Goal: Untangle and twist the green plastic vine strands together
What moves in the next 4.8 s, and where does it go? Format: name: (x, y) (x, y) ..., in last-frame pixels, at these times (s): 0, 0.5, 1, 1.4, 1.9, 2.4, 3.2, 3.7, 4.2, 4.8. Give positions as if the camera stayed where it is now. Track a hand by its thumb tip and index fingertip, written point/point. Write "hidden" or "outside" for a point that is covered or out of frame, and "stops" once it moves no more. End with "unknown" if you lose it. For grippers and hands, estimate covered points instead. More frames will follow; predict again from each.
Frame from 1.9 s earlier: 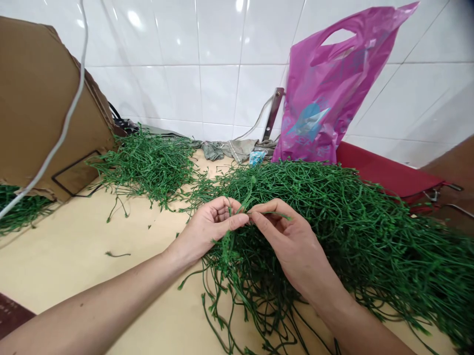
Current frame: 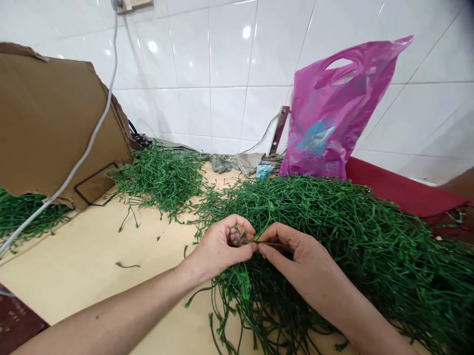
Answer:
green plastic vine strand: (252, 243) (247, 241) (248, 243) (244, 237) (257, 246) (252, 248) (241, 234) (262, 224) (249, 227) (245, 229)
left hand: (260, 247)/(251, 236) (264, 246)/(250, 236) (262, 246)/(262, 242) (261, 239)/(251, 243) (256, 251)/(247, 262) (252, 248)/(243, 257) (246, 228)/(234, 248) (260, 230)/(253, 243) (249, 219)/(258, 218) (256, 220)/(259, 217)
right hand: (259, 243)/(258, 253) (265, 244)/(256, 259) (259, 238)/(262, 263) (255, 233)/(261, 256) (258, 250)/(262, 265) (260, 258)/(253, 264) (254, 215)/(262, 240) (274, 216)/(279, 237) (257, 229)/(257, 249) (256, 227)/(252, 238)

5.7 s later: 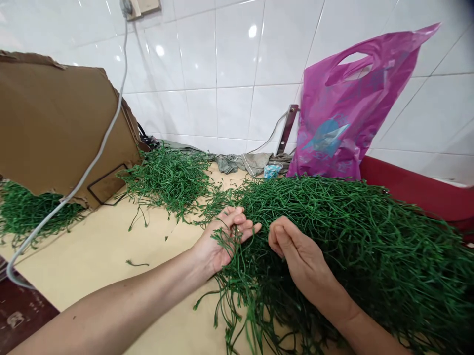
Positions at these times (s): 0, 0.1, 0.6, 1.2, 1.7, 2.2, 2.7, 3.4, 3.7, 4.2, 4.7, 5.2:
green plastic vine strand: (233, 243) (233, 241) (232, 238) (245, 248) (274, 229) (262, 227) (276, 229) (276, 234) (279, 240) (278, 235) (277, 241) (261, 236)
left hand: (250, 209)/(239, 214) (245, 205)/(238, 210) (241, 196)/(238, 202) (254, 205)/(257, 212) (274, 227)/(263, 224) (256, 216)/(253, 218) (262, 227)/(262, 234) (265, 236)/(263, 236) (269, 245)/(265, 242) (263, 241)/(257, 244) (257, 246)/(264, 249) (258, 221)/(256, 240)
right hand: (271, 224)/(275, 250) (274, 220)/(277, 246) (283, 220)/(280, 204) (252, 243)/(248, 240) (282, 213)/(272, 220) (270, 224)/(270, 228) (266, 236)/(270, 233) (270, 242)/(270, 240) (277, 248)/(275, 247) (264, 240)/(267, 242) (277, 243)/(280, 239) (282, 226)/(276, 213)

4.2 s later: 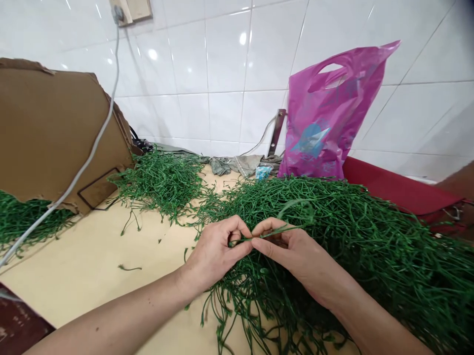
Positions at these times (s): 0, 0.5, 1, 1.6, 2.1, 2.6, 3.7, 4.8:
green plastic vine strand: (265, 233) (264, 239) (250, 235) (254, 246) (255, 244) (257, 252) (255, 243) (254, 230)
left hand: (252, 239)/(247, 242) (246, 244)/(253, 247) (247, 220)/(246, 238) (255, 233)/(244, 242) (254, 231)/(250, 235) (260, 239)/(249, 254) (254, 232)/(246, 244) (253, 224)/(249, 238)
right hand: (252, 238)/(255, 240) (264, 240)/(267, 236) (268, 224)/(264, 213) (258, 239)/(255, 240) (259, 234)/(258, 241) (261, 244)/(265, 249) (254, 239)/(255, 238) (259, 228)/(256, 235)

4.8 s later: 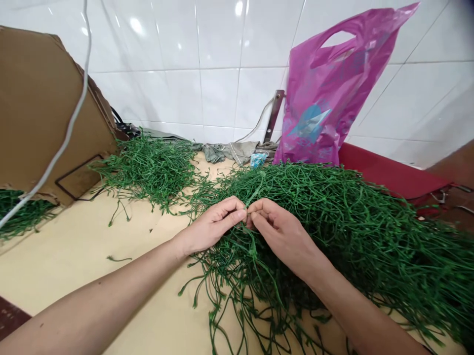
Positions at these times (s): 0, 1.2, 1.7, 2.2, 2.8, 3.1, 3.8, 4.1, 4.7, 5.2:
green plastic vine strand: (249, 217) (257, 207) (249, 218) (254, 222) (291, 228) (290, 218) (295, 201) (263, 211) (259, 212) (256, 190)
left hand: (247, 211)/(244, 225) (247, 215)/(241, 201) (255, 232)/(242, 212) (252, 228)/(249, 218) (245, 223)/(246, 222) (248, 213)/(241, 216) (251, 215)/(245, 218) (256, 223)/(249, 227) (262, 233)/(254, 236) (240, 202)/(236, 205)
right hand: (254, 214)/(251, 222) (290, 212)/(276, 199) (258, 218)/(252, 216) (261, 224)/(258, 226) (277, 210)/(262, 213) (258, 215)/(252, 213) (253, 218)/(248, 220) (255, 220)/(254, 226) (266, 217)/(267, 224) (277, 206)/(268, 198)

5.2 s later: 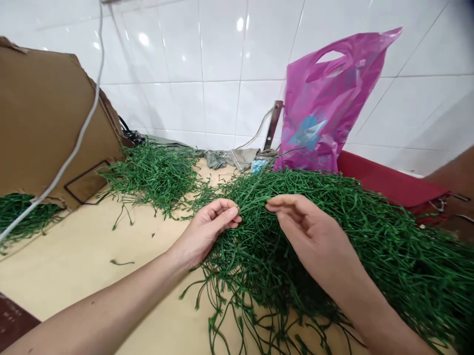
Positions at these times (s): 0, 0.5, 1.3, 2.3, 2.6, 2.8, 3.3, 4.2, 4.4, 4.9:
green plastic vine strand: (255, 197) (251, 204) (252, 216) (251, 226) (253, 208) (249, 204) (249, 226) (252, 233) (253, 236) (252, 223)
left hand: (240, 208)/(236, 211) (243, 213)/(240, 218) (239, 216)/(242, 216) (244, 223)/(247, 226) (229, 209)/(227, 215) (231, 208)/(229, 213) (244, 226)/(243, 231) (247, 236)/(243, 239) (246, 237)/(243, 241) (244, 224)/(246, 226)
right hand: (275, 213)/(266, 205) (262, 224)/(257, 217) (263, 220)/(255, 223) (263, 229)/(258, 234) (284, 210)/(281, 213) (275, 206)/(272, 202) (255, 229)/(251, 231) (238, 220)/(236, 212) (238, 220)/(236, 209) (266, 217)/(255, 218)

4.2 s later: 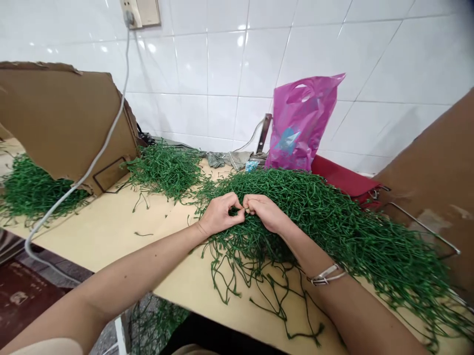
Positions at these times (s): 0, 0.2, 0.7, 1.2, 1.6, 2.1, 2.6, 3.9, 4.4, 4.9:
green plastic vine strand: (244, 210) (245, 212) (244, 202) (240, 200) (242, 200) (240, 207) (234, 195) hidden hidden hidden
green plastic vine strand: hidden hidden hidden hidden hidden hidden hidden hidden (200, 168) (237, 144)
left hand: (240, 211)/(238, 213) (240, 212)/(238, 214) (238, 202)/(239, 204) (235, 200)/(235, 208) (238, 199)/(243, 206) (238, 207)/(231, 209) (233, 191)/(215, 201) (195, 168)/(198, 171) (207, 148)/(204, 145) (234, 103)/(239, 117)
right hand: (234, 201)/(233, 197) (234, 202)/(233, 196) (253, 196)/(246, 199) (246, 202)/(246, 208) (250, 199)/(247, 210) (239, 209)/(241, 223) (248, 198)/(256, 216) (236, 217)/(235, 222) (246, 210)/(235, 195) (248, 149)/(250, 138)

